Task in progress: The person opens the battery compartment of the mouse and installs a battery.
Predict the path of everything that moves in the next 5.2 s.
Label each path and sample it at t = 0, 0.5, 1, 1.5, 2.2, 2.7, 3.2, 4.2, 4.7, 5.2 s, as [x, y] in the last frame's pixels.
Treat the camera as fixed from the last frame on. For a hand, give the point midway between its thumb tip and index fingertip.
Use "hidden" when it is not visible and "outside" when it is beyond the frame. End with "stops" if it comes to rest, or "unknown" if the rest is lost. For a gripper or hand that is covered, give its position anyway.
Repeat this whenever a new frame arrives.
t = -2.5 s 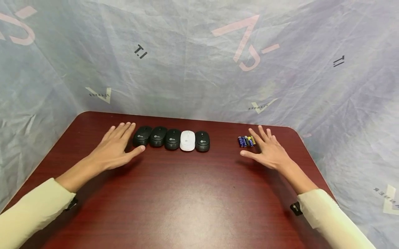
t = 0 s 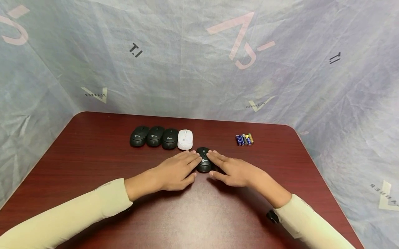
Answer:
black wireless mouse: [204, 160] [203, 167] [203, 168] [202, 165] [197, 162] [196, 163] [196, 163] [195, 166] [188, 163] [186, 162]
black battery cover: hidden hidden hidden hidden [199, 155] [198, 152] [198, 152] [204, 143] [225, 144] [266, 149]
left hand: [199, 166] [196, 171] [199, 168] [197, 166] [196, 154] [198, 151] [199, 152] [196, 158] [189, 157] [186, 157]
right hand: [209, 163] [209, 170] [207, 167] [206, 163] [202, 163] [200, 158] [200, 158] [206, 144] [228, 144] [267, 148]

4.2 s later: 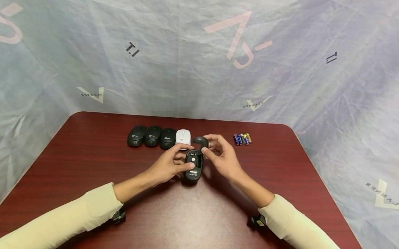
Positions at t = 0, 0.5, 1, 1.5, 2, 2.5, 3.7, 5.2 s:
black wireless mouse: [193, 166] [186, 163] [184, 162] stops
black battery cover: [201, 142] [223, 144] [263, 149] [287, 155] [292, 155] [294, 156] hidden hidden
left hand: [194, 158] [187, 157] [184, 157] stops
right hand: [203, 144] [226, 144] [265, 147] [291, 153] [298, 156] [300, 154] [257, 135] [255, 139]

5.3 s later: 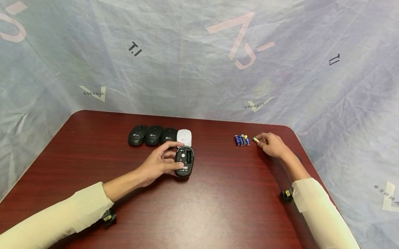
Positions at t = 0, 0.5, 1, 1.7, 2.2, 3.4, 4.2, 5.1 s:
black wireless mouse: [184, 161] [184, 161] [186, 161] [186, 162] [188, 161] [188, 162] [187, 169] [187, 168]
gold battery with green tip: [257, 141] [260, 146] [247, 148] [220, 152] [205, 150] [193, 157] [192, 163] [191, 162]
right hand: [257, 141] [262, 143] [249, 145] [221, 149] [206, 148] [196, 149] [193, 156] [191, 156]

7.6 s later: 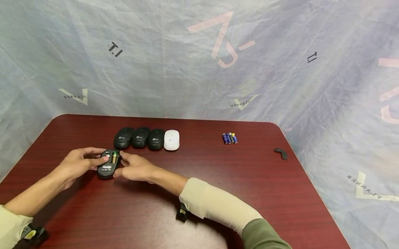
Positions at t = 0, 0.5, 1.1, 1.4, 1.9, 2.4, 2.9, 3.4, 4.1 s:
white wireless mouse: [171, 140] [171, 140] [171, 140] [171, 140] [171, 140] [173, 141] [185, 144] [192, 147] [192, 147]
left hand: [106, 155] [103, 146] [138, 147] [151, 147] [168, 147] [171, 148] [183, 152] [191, 154] [189, 151]
right hand: [116, 162] [124, 166] [150, 164] [168, 155] [177, 146] [175, 147] [188, 151] [196, 154] [197, 149]

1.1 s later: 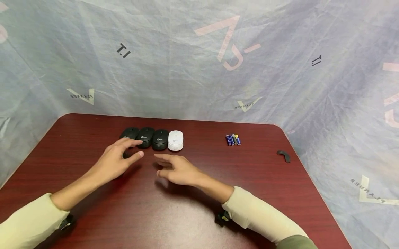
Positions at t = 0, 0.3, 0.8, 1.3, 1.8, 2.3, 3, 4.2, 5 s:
white wireless mouse: [176, 140] [176, 140] [175, 141] [178, 141] [189, 144] [196, 148] [196, 148] [193, 153] [192, 159]
left hand: [143, 147] [156, 147] [172, 147] [176, 148] [187, 152] [195, 155] [192, 151] [192, 149] [190, 147]
right hand: [155, 164] [172, 155] [181, 146] [179, 148] [192, 152] [200, 155] [201, 150] [199, 151] [195, 153]

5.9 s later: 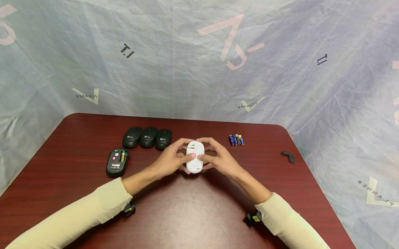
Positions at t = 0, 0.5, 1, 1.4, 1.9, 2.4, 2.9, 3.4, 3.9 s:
white battery cover: [198, 147] [202, 138] [217, 145] [236, 152] [263, 153] [276, 157] [280, 157] stops
right hand: [198, 149] [204, 140] [219, 144] [239, 151] [267, 152] [280, 156] [285, 157] [279, 152] [264, 146]

